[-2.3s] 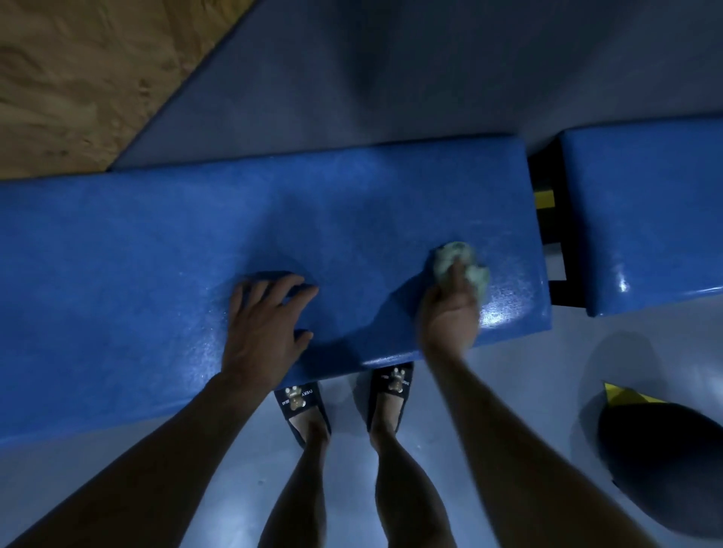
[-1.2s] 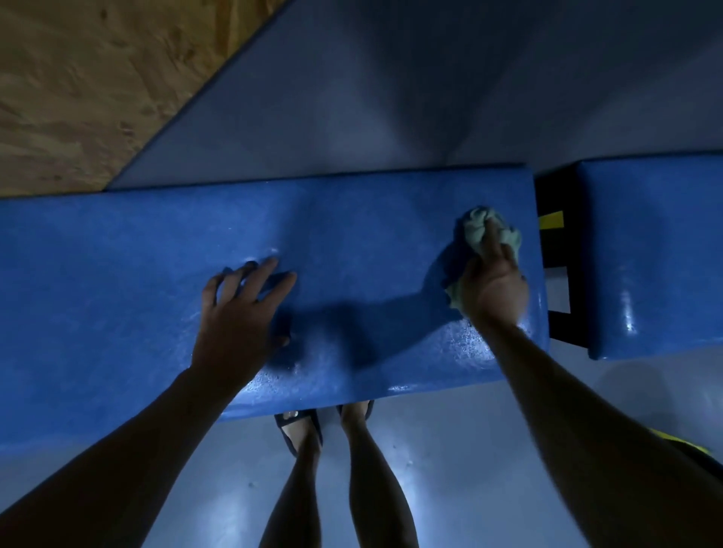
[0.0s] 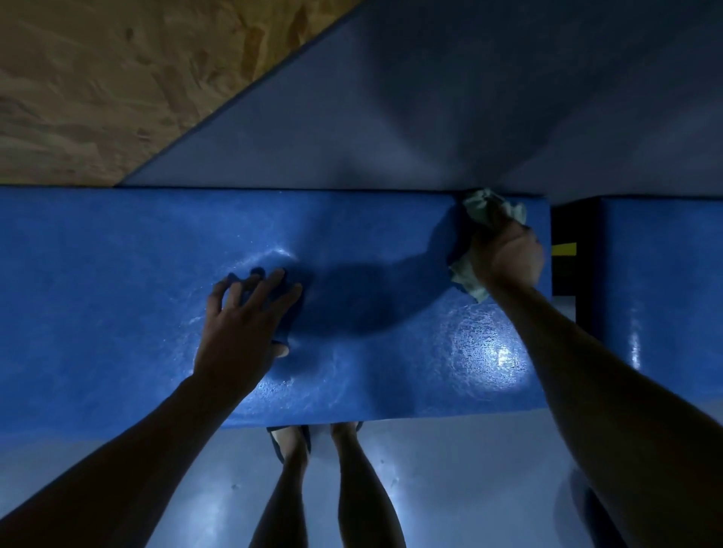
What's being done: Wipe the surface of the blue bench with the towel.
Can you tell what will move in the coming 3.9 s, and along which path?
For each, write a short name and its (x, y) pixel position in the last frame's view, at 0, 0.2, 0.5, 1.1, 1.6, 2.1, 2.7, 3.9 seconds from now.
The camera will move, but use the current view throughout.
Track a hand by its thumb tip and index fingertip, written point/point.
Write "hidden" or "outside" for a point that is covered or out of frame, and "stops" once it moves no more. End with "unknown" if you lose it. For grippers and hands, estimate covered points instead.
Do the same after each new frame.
light green towel: (488, 221) (378, 210) (391, 215) (338, 216) (414, 206) (308, 208) (230, 219) (233, 313)
left hand: (280, 362)/(290, 289) (279, 362)/(288, 290) (280, 362)/(289, 290) (278, 366)/(288, 294) (253, 348)/(251, 282) (182, 354)/(175, 282) (182, 349)/(177, 280) (193, 347)/(182, 280)
right hand: (480, 230)/(490, 206) (357, 227)/(367, 212) (389, 230)/(390, 207) (335, 237)/(334, 195) (396, 221)/(415, 204) (309, 226)/(298, 195) (238, 246)/(232, 211) (216, 342)/(219, 300)

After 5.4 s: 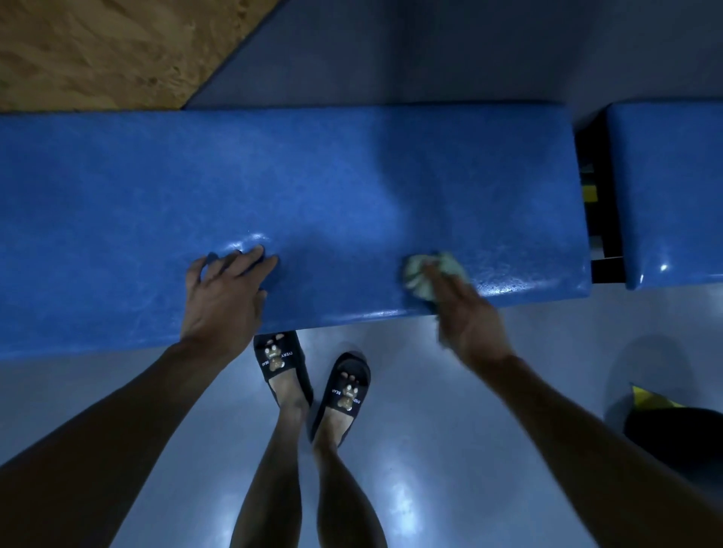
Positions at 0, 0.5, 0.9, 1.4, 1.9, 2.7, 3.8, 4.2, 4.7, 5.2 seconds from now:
light green towel: (433, 277) (324, 313) (468, 278) (245, 282) (309, 273) (199, 279) (350, 196) (293, 176) (213, 157) (297, 123)
left hand: (256, 292)/(267, 258) (259, 292)/(271, 257) (249, 288)/(265, 257) (159, 282)/(174, 248) (156, 283)/(171, 248) (154, 281)/(169, 244) (164, 282)/(172, 248) stops
right hand: (445, 312)/(435, 264) (318, 344)/(320, 300) (456, 299)/(471, 263) (248, 315)/(239, 271) (294, 292)/(312, 254) (180, 311)/(191, 266) (334, 212)/(357, 179) (300, 203)/(288, 166) (211, 190)/(203, 141) (279, 138)/(299, 106)

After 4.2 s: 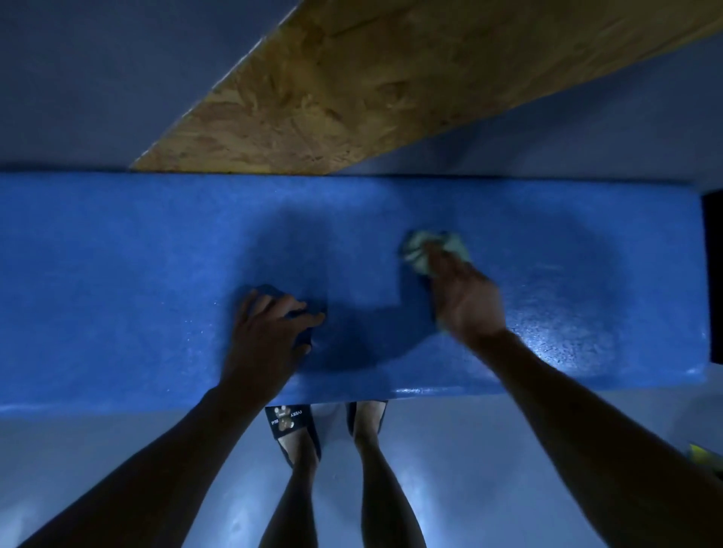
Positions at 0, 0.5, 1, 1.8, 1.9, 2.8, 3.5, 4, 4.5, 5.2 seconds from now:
light green towel: (434, 253) (360, 231) (438, 198) (325, 195) (298, 196) (264, 192) (221, 190) (371, 215) (360, 239) (384, 274)
left hand: (305, 352)/(318, 320) (306, 353)/(317, 320) (304, 349)/(317, 318) (302, 352)/(316, 319) (302, 354)/(317, 321) (192, 289)/(200, 262) (172, 292)/(175, 248) (170, 287)/(171, 244) (175, 290)/(174, 247) (174, 292)/(175, 248)
right hand: (438, 280)/(429, 243) (355, 262)/(352, 215) (419, 212)/(440, 181) (316, 217)/(321, 180) (292, 224)/(289, 180) (243, 209)/(258, 189) (205, 207)/(220, 189) (359, 225)/(379, 211) (362, 263)/(368, 238) (387, 293)/(389, 266)

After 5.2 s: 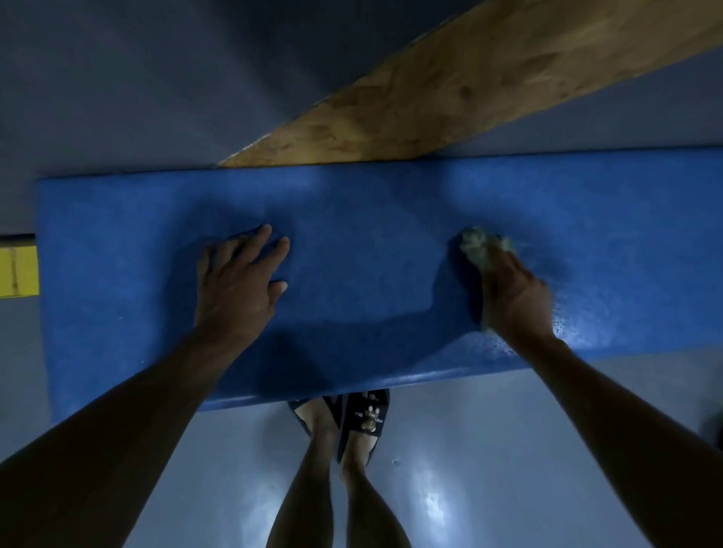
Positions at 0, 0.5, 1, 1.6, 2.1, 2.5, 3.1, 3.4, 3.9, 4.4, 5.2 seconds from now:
light green towel: (483, 251) (377, 314) (375, 340) (450, 345) (542, 331) (343, 352) (329, 353) (372, 338) (239, 386) (306, 357) (270, 312)
left hand: (279, 284)/(279, 240) (284, 314)/(286, 271) (288, 374)/(289, 329) (286, 370)/(291, 329) (289, 370)/(293, 328) (286, 369)/(292, 326) (212, 386)/(208, 328) stops
right hand: (490, 268)/(486, 243) (391, 345)/(370, 314) (374, 365)/(366, 338) (441, 384)/(445, 340) (539, 344)/(558, 325) (336, 380)/(334, 360) (318, 372)/(323, 348) (382, 356)/(379, 331) (232, 416)/(230, 392) (278, 386)/(299, 350) (261, 358)/(257, 304)

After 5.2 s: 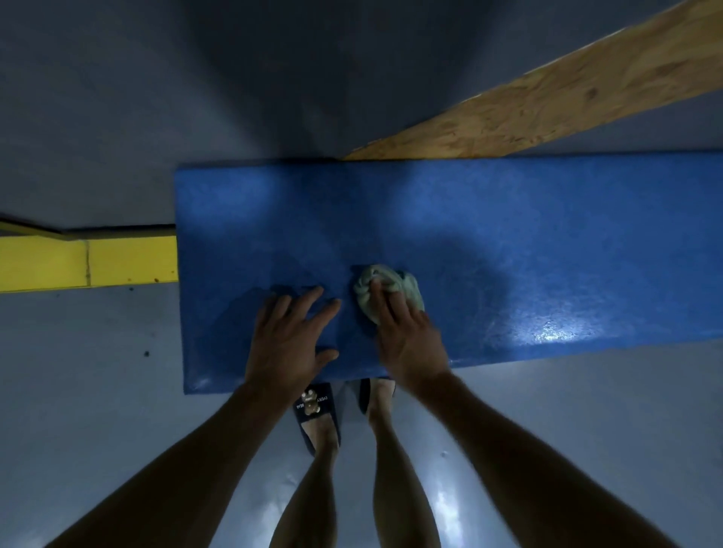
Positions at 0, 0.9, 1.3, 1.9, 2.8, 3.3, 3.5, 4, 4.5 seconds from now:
light green towel: (386, 290) (482, 212) (389, 234) (436, 176) (387, 174) (427, 177) (372, 176) (432, 180) (293, 187)
left hand: (336, 355)/(333, 300) (304, 310)/(297, 249) (302, 314)/(298, 250) (301, 310)/(297, 250) (302, 320)/(299, 255) (300, 323)/(297, 257) (300, 319)/(298, 253) (239, 301)/(237, 234) (229, 302)/(227, 236)
right hand: (378, 333)/(376, 283) (471, 242)/(490, 200) (414, 261)/(386, 225) (444, 200)/(431, 168) (374, 189)/(378, 166) (429, 189)/(429, 168) (353, 189)/(362, 175) (427, 196)/(434, 166) (295, 213)/(290, 173)

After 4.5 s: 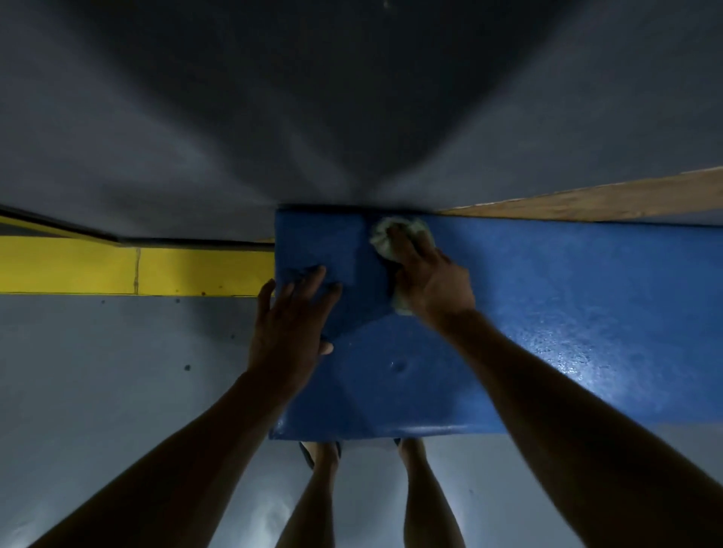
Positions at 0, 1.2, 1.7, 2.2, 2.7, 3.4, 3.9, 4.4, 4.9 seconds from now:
light green towel: (400, 241) (378, 301) (393, 325) (487, 346) (521, 377) (530, 404) (388, 412) (344, 409) (387, 376)
left hand: (327, 352)/(331, 285) (330, 350)/(333, 289) (334, 346)/(337, 286) (330, 357)/(336, 305) (321, 428)/(327, 384) (308, 433)/(327, 384) (275, 438)/(303, 388) (268, 418)/(294, 376) (272, 408)/(298, 369)
right hand: (400, 267)/(397, 226) (382, 340)/(379, 293) (373, 357)/(389, 311) (460, 371)/(486, 330) (510, 410)/(523, 366) (517, 439)/(532, 394) (393, 451)/(387, 404) (320, 444)/(339, 397) (364, 396)/(390, 360)

